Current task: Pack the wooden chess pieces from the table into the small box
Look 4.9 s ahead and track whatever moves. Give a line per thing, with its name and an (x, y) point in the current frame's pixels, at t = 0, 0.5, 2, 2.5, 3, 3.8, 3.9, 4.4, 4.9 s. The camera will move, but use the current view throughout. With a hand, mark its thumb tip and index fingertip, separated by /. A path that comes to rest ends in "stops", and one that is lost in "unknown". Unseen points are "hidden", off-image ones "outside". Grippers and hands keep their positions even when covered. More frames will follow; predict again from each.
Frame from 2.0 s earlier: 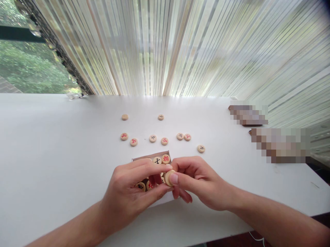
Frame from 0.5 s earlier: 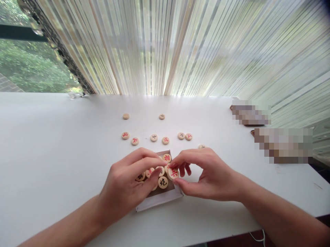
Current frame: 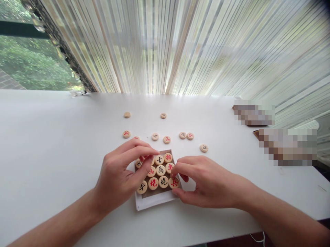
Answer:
left hand: (149, 155)/(158, 157) (149, 156)/(159, 156) (150, 156)/(159, 158) (150, 157)/(159, 159) (150, 157)/(159, 158) (151, 156)/(160, 158) (150, 156)/(159, 158) (135, 136)/(139, 135) (127, 128)/(130, 126)
right hand: (177, 188)/(177, 186) (177, 184)/(177, 184) (177, 185)/(181, 194) (178, 186)/(177, 192) (178, 176)/(172, 177) (176, 174)/(172, 176) (175, 173)/(171, 175) (185, 140)/(180, 142) (166, 141)/(168, 140)

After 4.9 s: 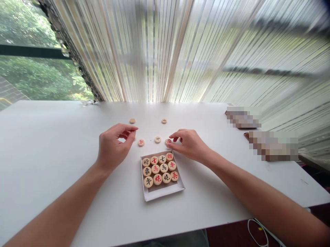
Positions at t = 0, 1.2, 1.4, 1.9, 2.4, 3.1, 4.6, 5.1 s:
round wooden chess piece with red 兵: (168, 143) (161, 152) (161, 151) (161, 153) (161, 153) (162, 151) (167, 156) (166, 157)
left hand: (135, 132)/(137, 130) (163, 155)/(163, 153) (163, 152)/(165, 154) (166, 160)/(167, 151) (164, 155)/(167, 152) (166, 159)/(165, 148) (162, 162)/(168, 155) (163, 164)/(167, 155)
right hand: (167, 143)/(169, 142) (162, 155)/(157, 149) (160, 157)/(158, 147) (160, 160)/(161, 153) (162, 155)/(159, 144) (161, 159)/(157, 144) (161, 167)/(165, 159) (162, 168)/(159, 157)

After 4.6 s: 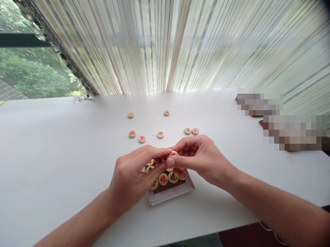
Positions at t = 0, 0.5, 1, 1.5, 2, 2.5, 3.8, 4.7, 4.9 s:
round wooden chess piece with red 兵: (173, 156) (172, 158) (171, 157) (170, 151) (169, 151) (171, 153) (172, 160) stops
left hand: (168, 162)/(174, 154) (169, 164)/(173, 154) (168, 164)/(170, 153) (164, 159)/(169, 146) (165, 156)/(169, 145) (168, 163)/(170, 145) (169, 164)/(177, 154) (171, 167)/(178, 157) (172, 167)/(179, 157)
right hand: (167, 172)/(170, 159) (168, 173)/(163, 157) (170, 169)/(161, 153) (172, 167)/(171, 146) (172, 166)/(168, 144) (171, 161)/(165, 154) (166, 178)/(173, 166) (169, 173)/(177, 173) (171, 174)/(177, 172)

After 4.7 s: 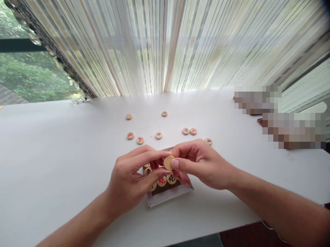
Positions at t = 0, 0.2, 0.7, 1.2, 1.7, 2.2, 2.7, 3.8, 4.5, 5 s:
round wooden chess piece with red 兵: (169, 163) (170, 162) (167, 157) (173, 166) (183, 162) (181, 174) stops
left hand: (169, 168)/(175, 158) (170, 168)/(176, 158) (160, 159)/(165, 157) (165, 167)/(172, 167) (155, 153)/(164, 150) (155, 153)/(163, 152) (157, 155)/(163, 153) (156, 154)/(162, 154) (151, 149)/(155, 149) (139, 137)/(142, 136)
right hand: (165, 174)/(174, 174) (168, 175)/(174, 174) (167, 172)/(160, 161) (172, 179)/(168, 170) (182, 170)/(188, 163) (183, 181)/(185, 175) (184, 178)/(185, 180) (190, 175)/(198, 186) (188, 131)/(185, 126) (178, 125)/(174, 121)

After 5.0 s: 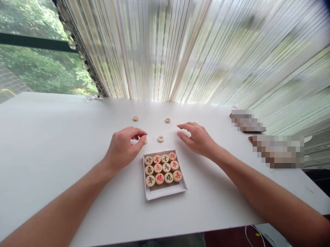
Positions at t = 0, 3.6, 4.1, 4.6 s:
right hand: (179, 132)/(176, 128) outside outside unknown

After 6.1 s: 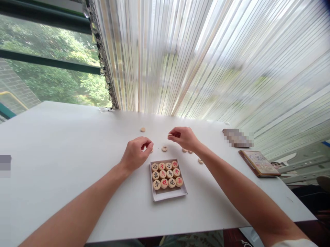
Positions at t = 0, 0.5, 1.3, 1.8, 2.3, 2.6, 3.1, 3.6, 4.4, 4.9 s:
round wooden chess piece with black 卒: (171, 135) (170, 155) (171, 157) (172, 156) (174, 160) (174, 160) (173, 160) (171, 155) (172, 158) (174, 163)
left hand: (152, 144)/(152, 149) (168, 156)/(169, 156) (170, 159)/(175, 158) (174, 160)/(175, 153) (171, 165)/(176, 158) (172, 166)/(177, 159) (171, 165)/(177, 156) (170, 161)/(172, 151) (172, 166)/(174, 154) (172, 167)/(175, 161)
right hand: (166, 138)/(168, 138) (171, 156)/(169, 154) (171, 160)/(170, 155) (170, 163)/(168, 151) (169, 167)/(173, 162) (170, 165)/(174, 164) (172, 165)/(171, 160) (172, 164)/(172, 152) (172, 160)/(170, 161) (169, 171)/(174, 166)

